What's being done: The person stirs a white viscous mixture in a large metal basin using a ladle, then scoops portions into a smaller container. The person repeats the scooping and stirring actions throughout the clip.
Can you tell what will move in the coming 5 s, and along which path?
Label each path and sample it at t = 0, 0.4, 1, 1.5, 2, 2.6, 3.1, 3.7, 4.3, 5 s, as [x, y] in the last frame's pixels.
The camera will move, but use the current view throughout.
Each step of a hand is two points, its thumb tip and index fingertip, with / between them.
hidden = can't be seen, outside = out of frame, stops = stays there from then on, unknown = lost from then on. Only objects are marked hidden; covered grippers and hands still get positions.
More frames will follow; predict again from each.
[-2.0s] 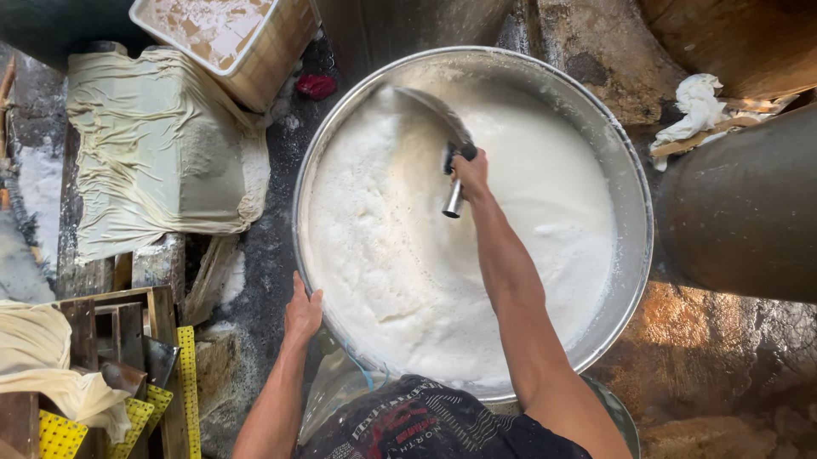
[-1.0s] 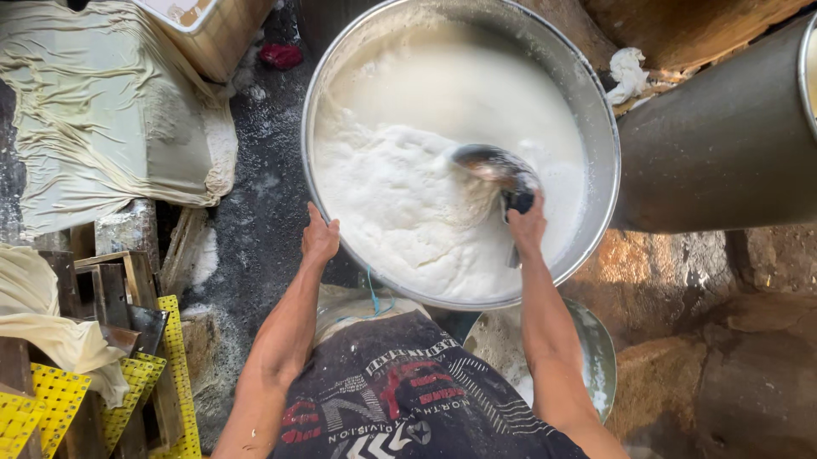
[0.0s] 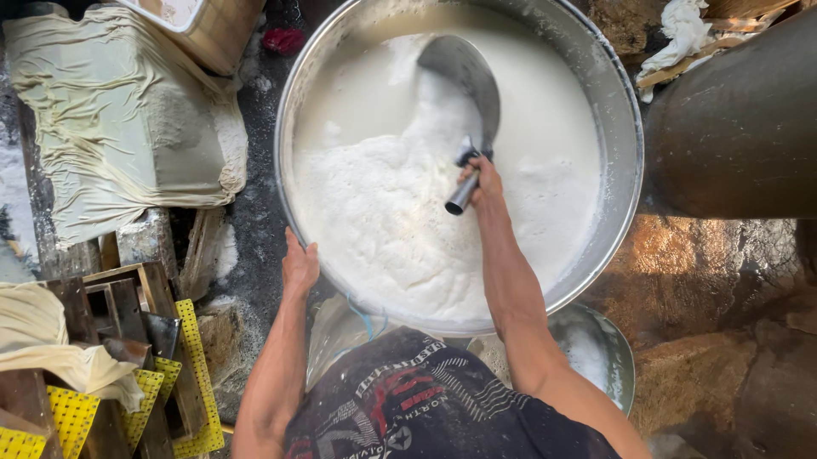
large metal ladle: [470, 102] [387, 89] [442, 162] [535, 229] [504, 188] [418, 71] [389, 137] [477, 209] [501, 224] [423, 83]
left hand: [314, 246]/[284, 229] [311, 248]/[280, 231] [319, 238]/[289, 219] [327, 240]/[297, 219] [319, 247]/[294, 227] [317, 252]/[287, 234] [320, 245]/[290, 228] [334, 238]/[303, 220] [330, 245]/[301, 225] [320, 252]/[289, 236]
right hand: [470, 150]/[471, 152] [409, 128]/[427, 91] [459, 195]/[483, 157] [532, 282]/[550, 269] [490, 236]/[492, 241] [429, 123]/[441, 113] [408, 167]/[431, 126] [487, 239]/[521, 214] [492, 275]/[494, 278] [436, 137]/[446, 129]

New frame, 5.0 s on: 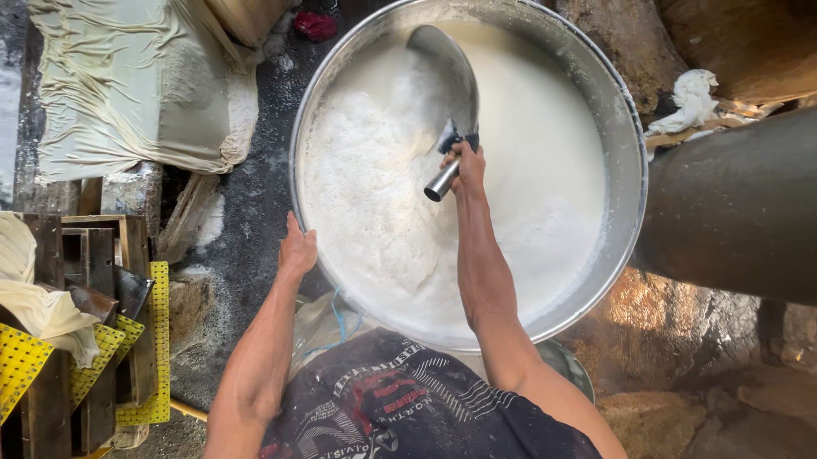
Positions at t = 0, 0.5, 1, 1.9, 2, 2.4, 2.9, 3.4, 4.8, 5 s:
large metal ladle: [453, 87] [430, 129] [499, 190] [509, 211] [500, 188] [470, 106] [418, 118] [470, 177] [448, 90] [405, 72]
left hand: [315, 231]/[286, 209] [310, 230]/[284, 208] [319, 224]/[296, 198] [314, 224]/[294, 199] [311, 226]/[294, 202] [305, 228]/[285, 205] [305, 230]/[278, 209] [315, 222]/[288, 197] [313, 212]/[285, 192] [310, 211]/[281, 191]
right hand: [454, 141]/[464, 137] [448, 169]/[469, 133] [506, 227]/[540, 204] [489, 253]/[500, 251] [483, 235]/[495, 234] [467, 153]/[480, 149] [440, 154]/[455, 117] [480, 206]/[507, 175] [458, 142]/[467, 135] [429, 121]/[440, 94]

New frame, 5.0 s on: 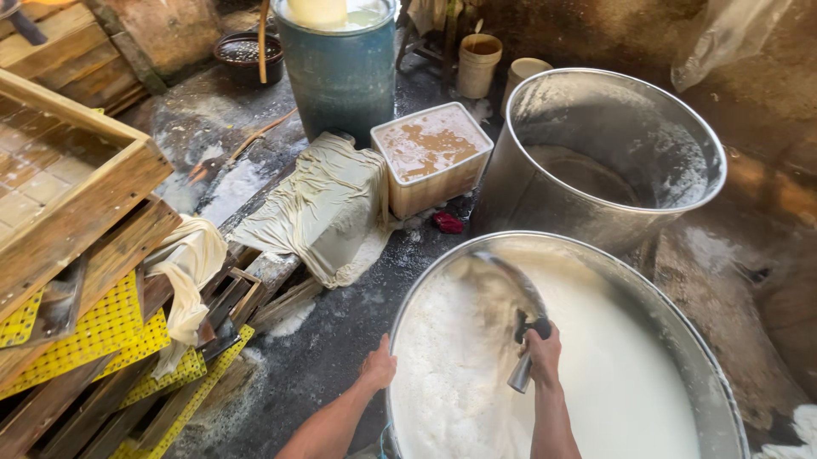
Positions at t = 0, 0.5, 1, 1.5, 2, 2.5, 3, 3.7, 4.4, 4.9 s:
large metal ladle: [521, 288] [516, 341] [578, 450] outside [573, 368] [531, 300] [536, 371] outside [567, 395] [541, 302]
left hand: [397, 356]/[384, 329] [398, 356]/[385, 326] [402, 361]/[392, 329] [398, 365]/[393, 335] [388, 364]/[387, 337] [383, 365]/[376, 336] [388, 365]/[383, 336] [395, 367]/[394, 338] [388, 366]/[387, 341] [382, 365]/[380, 340]
right hand: [527, 331]/[543, 316] [525, 385]/[553, 357] outside outside [550, 408]/[549, 412] [533, 341]/[554, 328] [540, 410]/[569, 385] outside [544, 438]/[554, 443] [538, 340]/[559, 330]

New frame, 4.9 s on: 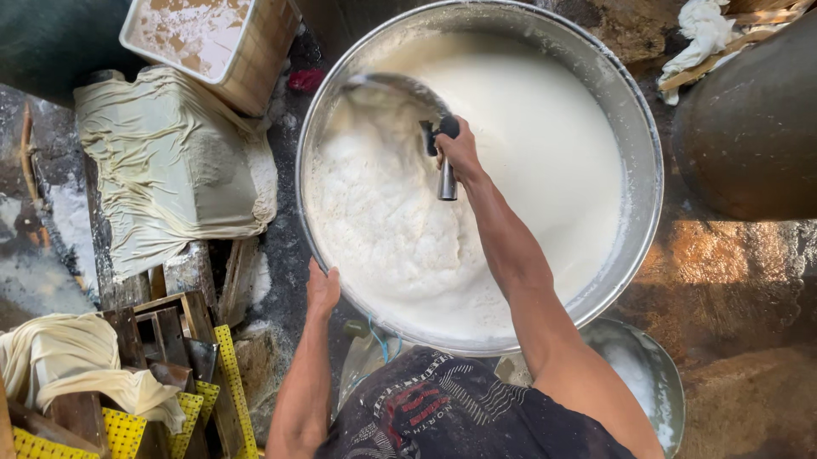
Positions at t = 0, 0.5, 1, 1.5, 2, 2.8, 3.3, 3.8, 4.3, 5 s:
large metal ladle: [415, 98] [453, 163] [528, 217] [507, 283] [498, 347] outside outside outside outside [484, 220]
left hand: [334, 268]/[316, 250] [337, 265]/[321, 247] [349, 261]/[347, 259] [359, 266]/[356, 273] [372, 340]/[383, 310] outside outside [432, 373]/[446, 354] [380, 219]/[385, 199] [371, 215]/[375, 199]
right hand: [436, 139]/[449, 111] [477, 191]/[487, 152] [529, 242]/[558, 217] [501, 306]/[538, 289] [453, 453]/[490, 428] outside outside outside outside [443, 263]/[446, 270]

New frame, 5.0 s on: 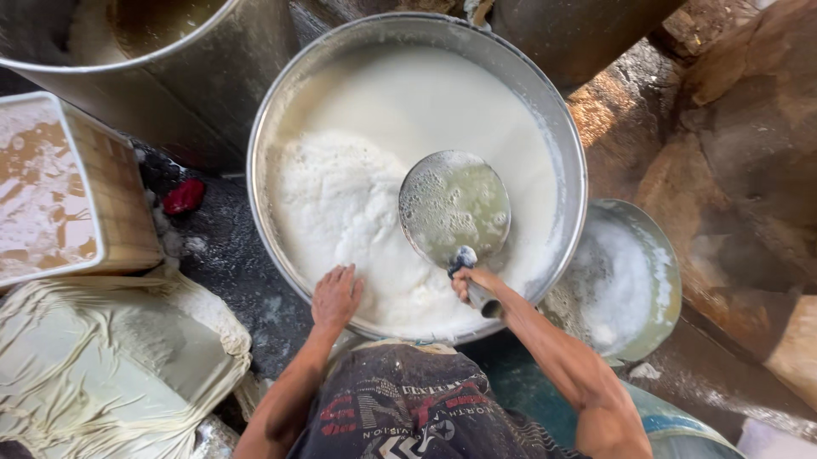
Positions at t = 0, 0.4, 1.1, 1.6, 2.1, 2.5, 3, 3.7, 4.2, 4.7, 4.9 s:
large metal ladle: [456, 214] [452, 186] [784, 440] outside outside outside outside [467, 223] [439, 191] [568, 104] [501, 96]
left hand: [359, 282]/[351, 266] [360, 284]/[351, 269] [468, 301]/[472, 279] [591, 454]/[604, 418] [576, 441]/[591, 409] [574, 415]/[583, 381] [407, 287]/[388, 260] [384, 283]/[365, 262] [381, 278]/[363, 261] [393, 290]/[379, 272] [408, 298]/[388, 285]
right hand: [451, 273]/[458, 277] [446, 232]/[444, 236] [673, 429]/[688, 431] outside outside outside outside [470, 284]/[473, 290] [456, 241]/[454, 246] [584, 168]/[602, 140] [523, 141]/[527, 136]

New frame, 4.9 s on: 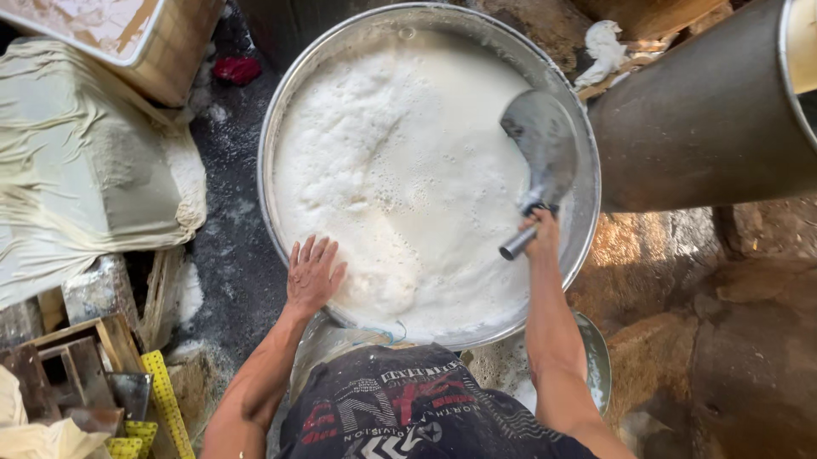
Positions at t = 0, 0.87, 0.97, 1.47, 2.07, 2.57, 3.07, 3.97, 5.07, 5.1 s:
large metal ladle: [543, 153] [356, 135] [363, 153] [468, 193] [506, 219] [438, 129] [360, 139] [502, 239] [393, 110] [385, 108]
left hand: [342, 266]/[333, 244] [328, 263]/[320, 240] [328, 262]/[318, 238] [332, 253]/[321, 231] [337, 259]/[325, 237] [333, 265]/[323, 245] [329, 266]/[321, 244] [335, 251]/[325, 229] [332, 265]/[324, 245] [332, 265]/[323, 245]
right hand: [535, 204]/[542, 203] [384, 168]/[396, 125] [389, 184]/[397, 138] [488, 234]/[510, 201] [501, 271]/[504, 275] [443, 180]/[447, 181] [384, 176]/[399, 136] [510, 295]/[529, 272] [414, 165]/[422, 159] [409, 164]/[417, 153]

